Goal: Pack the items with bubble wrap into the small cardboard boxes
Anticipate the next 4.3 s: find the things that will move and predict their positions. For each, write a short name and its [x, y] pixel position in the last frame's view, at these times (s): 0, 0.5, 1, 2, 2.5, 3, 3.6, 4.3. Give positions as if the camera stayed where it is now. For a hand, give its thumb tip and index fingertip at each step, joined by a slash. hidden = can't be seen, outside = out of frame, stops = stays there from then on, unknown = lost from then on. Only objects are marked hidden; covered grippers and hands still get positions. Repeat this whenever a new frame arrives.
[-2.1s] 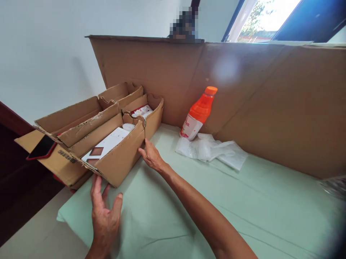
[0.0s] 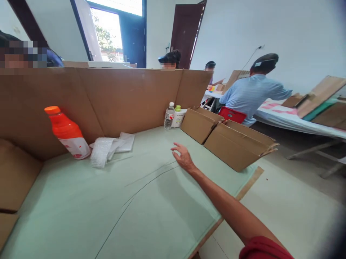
small cardboard box with purple-edged tissue packs: [238, 145] hidden hidden [139, 186] [135, 162] [138, 161] [135, 161] [125, 155]
bubble wrap sheet: [102, 151] [102, 151] [102, 151] [102, 151] [102, 151] [105, 149] [40, 231] outside

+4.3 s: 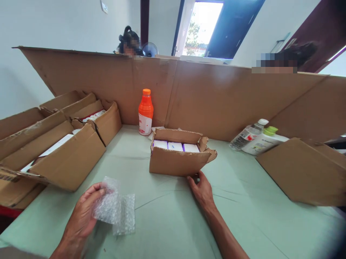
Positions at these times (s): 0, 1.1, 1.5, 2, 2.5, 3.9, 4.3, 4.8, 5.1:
bubble wrap sheet: [115, 207] [151, 230] [167, 212] [169, 211] [169, 211] [169, 215] [200, 146] [189, 144] [187, 146]
left hand: [108, 189]/[104, 186] [123, 204]/[120, 200] [139, 204]/[141, 187] [143, 183]/[145, 174] [158, 169]/[154, 155] [145, 211]/[151, 209] [163, 146]/[169, 142] [166, 144]/[166, 145] [165, 143]/[167, 143]
right hand: [189, 177]/[193, 172] [180, 229]/[177, 222] [188, 196]/[185, 189] [205, 194]/[202, 187] [198, 175]/[198, 166] [195, 223]/[188, 211] [230, 159]/[221, 151] [208, 150]/[208, 154] [207, 150]/[207, 154]

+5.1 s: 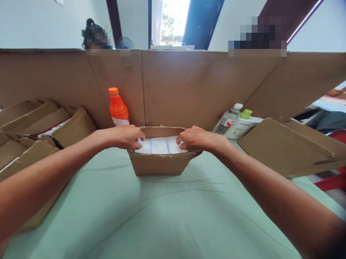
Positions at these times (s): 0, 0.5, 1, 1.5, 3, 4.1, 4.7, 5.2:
small cardboard box with purple-edged tissue packs: [161, 153] [161, 153] [160, 150] [133, 171] [87, 132] stops
small cardboard box with white carton: [282, 147] [282, 147] [282, 147] [282, 147] [282, 147] [289, 154] [183, 205] [171, 193]
bubble wrap sheet: [161, 145] [163, 145] [160, 140] [128, 166] [88, 123] stops
left hand: [138, 145]/[141, 145] [147, 142]/[152, 142] [141, 166]/[137, 151] [113, 220]/[103, 195] [107, 164]/[106, 158] outside/[186, 237] [140, 230]/[128, 202] [136, 219]/[135, 198]
right hand: [184, 145]/[184, 149] [180, 140]/[178, 145] [182, 160]/[183, 149] [158, 168]/[158, 151] [105, 192]/[108, 179] [292, 146]/[295, 155] outside/[253, 236] [200, 210]/[192, 200]

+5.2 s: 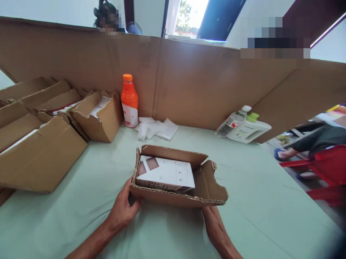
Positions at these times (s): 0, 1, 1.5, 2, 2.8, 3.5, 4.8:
small cardboard box with white carton: [174, 178] [165, 167] [162, 163] [148, 164] [152, 149] [155, 151] [155, 151]
bubble wrap strip: [147, 129] [145, 129] [183, 118] [197, 156] [192, 160] [193, 210] [187, 198]
right hand: [199, 196]/[191, 188] [146, 140]/[138, 132] [189, 129]/[184, 127] [198, 194]/[191, 177] [198, 162]/[193, 156] [212, 202]/[203, 193] [189, 226]/[185, 211]

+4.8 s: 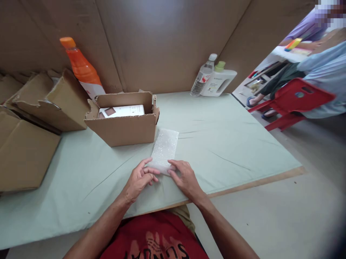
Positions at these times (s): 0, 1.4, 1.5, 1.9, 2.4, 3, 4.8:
bubble wrap strip: [164, 151] [166, 163] [167, 165] [168, 169] [162, 169] [160, 181] [150, 111]
left hand: [154, 175]/[152, 160] [157, 178]/[161, 169] [156, 183]/[162, 175] [158, 176]/[162, 168] [155, 180]/[152, 169] [157, 185]/[154, 177] [139, 155]/[139, 151]
right hand: [171, 171]/[167, 162] [170, 182]/[165, 178] [171, 182]/[166, 179] [174, 186]/[170, 178] [170, 176]/[166, 171] [168, 184]/[168, 170] [147, 104]/[146, 108]

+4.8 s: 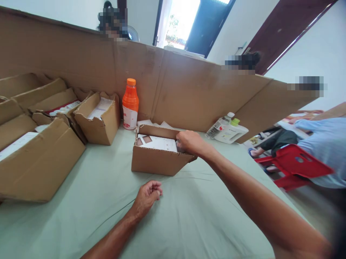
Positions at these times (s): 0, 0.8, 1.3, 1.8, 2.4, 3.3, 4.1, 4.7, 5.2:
small cardboard box with white carton: [161, 151] [161, 151] [174, 166] [128, 175] [79, 153] [76, 155] stops
bubble wrap strip: [181, 147] [180, 151] [192, 169] [153, 166] hidden hidden hidden hidden hidden
left hand: [163, 191]/[161, 185] [137, 165]/[129, 153] [150, 185]/[144, 171] [104, 214]/[88, 196] [96, 201]/[80, 186] [95, 207]/[84, 192] [55, 202]/[66, 187] [94, 125]/[90, 128] [95, 117]/[91, 128]
right hand: [179, 141]/[178, 144] [194, 173]/[191, 165] [191, 184]/[191, 183] [156, 182]/[153, 176] [110, 164]/[108, 150] [99, 200]/[98, 182] [92, 248]/[86, 226] [97, 247]/[96, 231] [100, 240]/[100, 230]

